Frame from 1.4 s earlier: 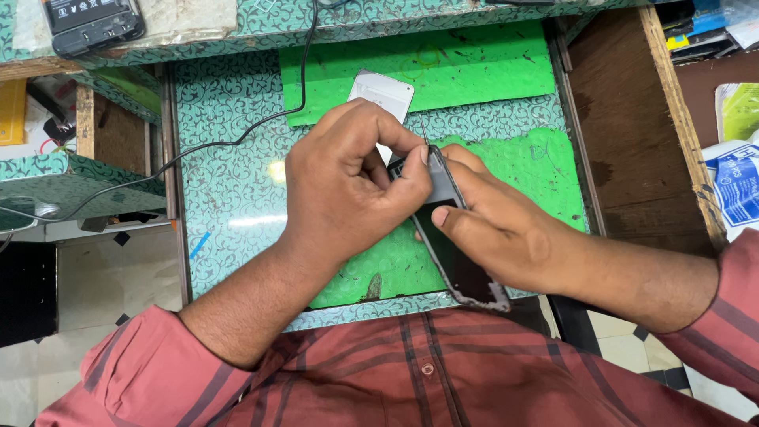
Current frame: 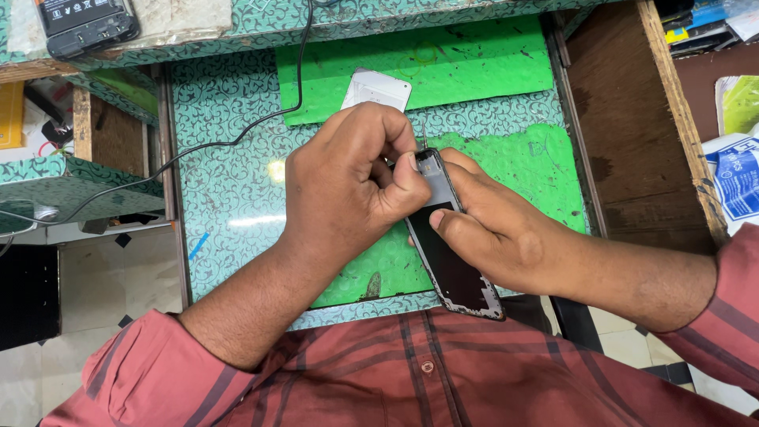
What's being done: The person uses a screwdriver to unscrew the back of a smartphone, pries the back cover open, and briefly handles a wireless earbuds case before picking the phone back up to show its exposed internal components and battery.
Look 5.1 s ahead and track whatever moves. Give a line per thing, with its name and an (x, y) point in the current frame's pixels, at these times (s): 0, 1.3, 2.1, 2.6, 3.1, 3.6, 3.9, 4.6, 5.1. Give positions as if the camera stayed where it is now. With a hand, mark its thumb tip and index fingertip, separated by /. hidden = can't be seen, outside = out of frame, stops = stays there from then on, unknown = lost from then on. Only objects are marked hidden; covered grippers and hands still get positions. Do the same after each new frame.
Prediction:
opened smartphone frame: (448, 237) (465, 204) (461, 216) (453, 229) (455, 227) (454, 237) (451, 245) stops
silver precision screwdriver: (425, 138) (417, 119) (422, 131) (426, 139) (430, 134) (431, 138) (436, 139) (436, 144) (433, 145)
left hand: (414, 153)/(397, 150) (376, 125)/(361, 141) (405, 150)/(411, 136) (418, 161)/(405, 160) (415, 158)/(413, 155) (424, 162)/(403, 162) stops
right hand: (440, 223)/(412, 170) (480, 182)/(425, 159) (458, 200)/(414, 170) (445, 218)/(413, 175) (451, 212)/(418, 183) (449, 224)/(422, 192) (444, 226)/(413, 177) (441, 230)/(415, 180) (441, 226)/(418, 184)

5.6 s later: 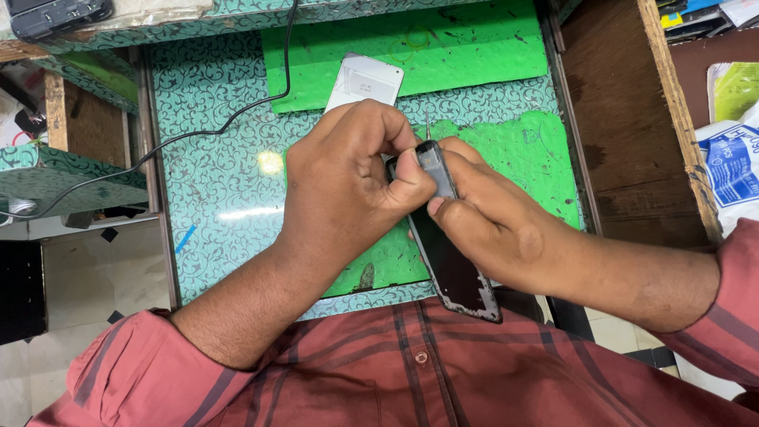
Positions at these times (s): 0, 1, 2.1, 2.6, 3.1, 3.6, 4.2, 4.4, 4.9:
opened smartphone frame: (444, 235) (459, 204) (442, 232) (444, 233) (445, 230) (448, 224) (453, 203) (453, 204) (470, 204)
silver precision screwdriver: (428, 129) (415, 118) (441, 122) (442, 122) (432, 122) (436, 116) (442, 97) (440, 97) hidden
left hand: (418, 148)/(397, 147) (320, 110)/(326, 147) (422, 147)/(403, 149) (425, 146)/(403, 149) (420, 144)/(401, 145) (422, 148)/(400, 142) (374, 120)/(365, 137) (389, 132)/(389, 121) (442, 131)/(432, 125)
right hand: (440, 209)/(414, 181) (462, 172)/(409, 154) (440, 217)/(415, 159) (442, 215)/(413, 155) (437, 213)/(409, 159) (447, 201)/(414, 153) (455, 182)/(415, 134) (455, 183)/(428, 164) (473, 182)/(451, 152)

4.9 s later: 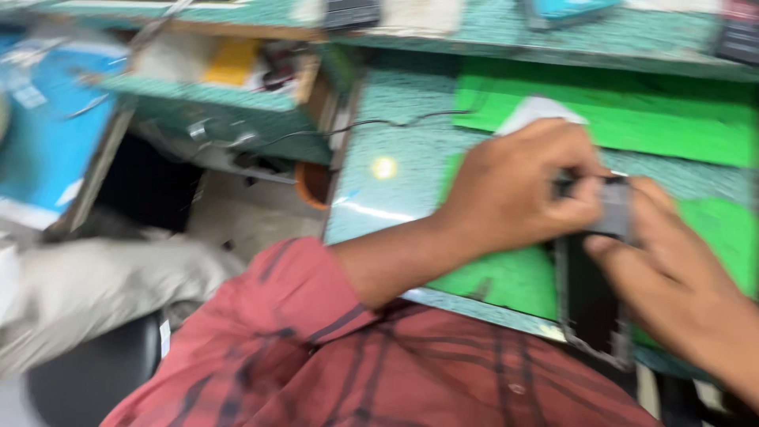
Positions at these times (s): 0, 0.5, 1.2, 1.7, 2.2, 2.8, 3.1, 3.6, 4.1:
opened smartphone frame: (595, 267) (610, 259) (614, 258) (611, 245) (615, 242) (605, 262) (581, 273) (572, 274) (567, 277)
left hand: (595, 186)/(587, 177) (612, 184)/(597, 170) (619, 177)/(590, 159) (612, 178)/(594, 149) (613, 160)/(603, 138) (600, 179)/(592, 170) (578, 188)/(564, 178) (570, 186)/(548, 181) (559, 190)/(538, 186)
right hand: (604, 247)/(591, 211) (581, 233)/(572, 204) (584, 232)/(575, 205) (587, 227)/(577, 203) (587, 224)/(577, 204) (609, 238)/(597, 216) (587, 249)/(567, 204) (571, 249)/(552, 198) (565, 254)/(549, 208)

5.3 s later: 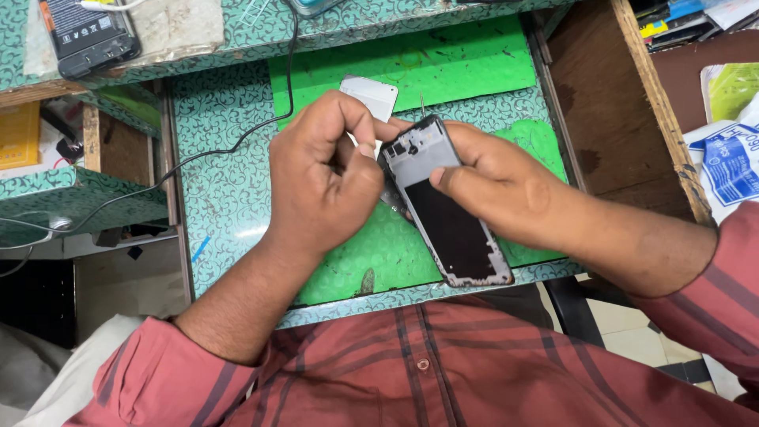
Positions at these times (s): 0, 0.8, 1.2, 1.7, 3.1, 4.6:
opened smartphone frame: (445, 202) (450, 183) (441, 172) (454, 179) (443, 188) (441, 187)
silver precision screwdriver: (422, 109) (464, 64) (491, 84) (606, 129) (500, 207) (508, 226)
left hand: (367, 146)/(360, 150) (408, 148)/(390, 93) (425, 171)/(415, 110) (444, 179)/(437, 116) (450, 214)/(455, 124) (448, 225)/(459, 128)
right hand: (438, 178)/(398, 146) (444, 124)/(416, 96) (505, 75)/(481, 18) (572, 102)/(540, 109) (430, 214)/(447, 199) (425, 226)/(458, 212)

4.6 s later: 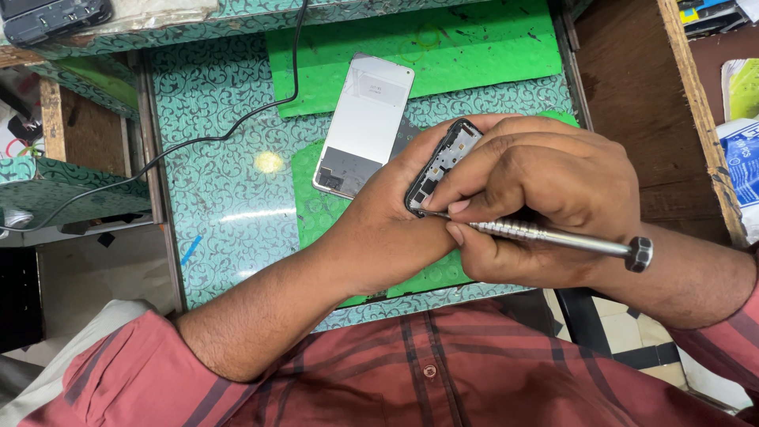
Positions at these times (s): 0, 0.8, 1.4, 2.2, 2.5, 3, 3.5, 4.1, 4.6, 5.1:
silver precision screwdriver: (543, 235) (530, 229) (533, 235) (528, 232) (515, 226) (531, 239) (526, 237) (533, 239) (520, 233) (535, 245)
left hand: (463, 226)/(479, 121) (459, 213)/(468, 125) (453, 229)/(467, 129) (449, 222)/(465, 134) (443, 213)/(450, 132) (447, 224)/(454, 129) (447, 224)/(458, 134) (446, 229)/(470, 130) (447, 218)/(457, 138) (450, 232)/(471, 132)
right hand: (447, 230)/(487, 218) (438, 214)/(489, 208) (445, 229)/(470, 218) (438, 233)/(473, 218) (428, 219)/(465, 206) (441, 234)/(472, 221) (431, 227)/(469, 214) (444, 228)/(473, 218) (430, 224)/(473, 213) (443, 230)/(472, 217)

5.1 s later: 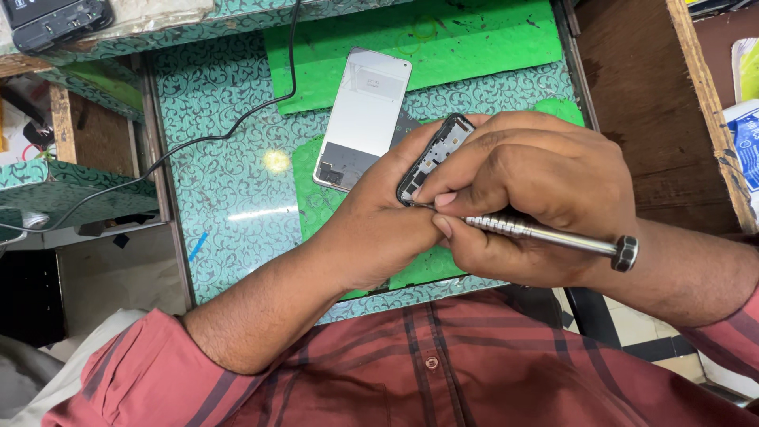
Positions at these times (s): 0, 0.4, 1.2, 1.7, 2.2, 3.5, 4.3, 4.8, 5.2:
opened smartphone frame: (449, 177) (450, 177) (450, 176) (452, 177) (453, 177) (469, 199) (460, 282) (444, 301) (453, 297)
silver precision screwdriver: (534, 232) (516, 220) (523, 223) (533, 227) (529, 224) (546, 204) (482, 215) (450, 226) (465, 213)
left hand: (451, 224)/(471, 123) (447, 218)/(451, 131) (450, 210)/(466, 129) (451, 221)/(453, 125) (453, 208)/(479, 130) (458, 198)/(462, 129) (463, 245)/(480, 220) (448, 261)/(501, 242) (461, 261)/(507, 233)
right hand: (442, 221)/(470, 207) (434, 220)/(465, 205) (432, 210)/(477, 204) (438, 218)/(479, 207) (436, 205)/(480, 203) (443, 192)/(478, 175) (432, 202)/(431, 181) (435, 216)/(453, 190) (436, 205)/(457, 177)

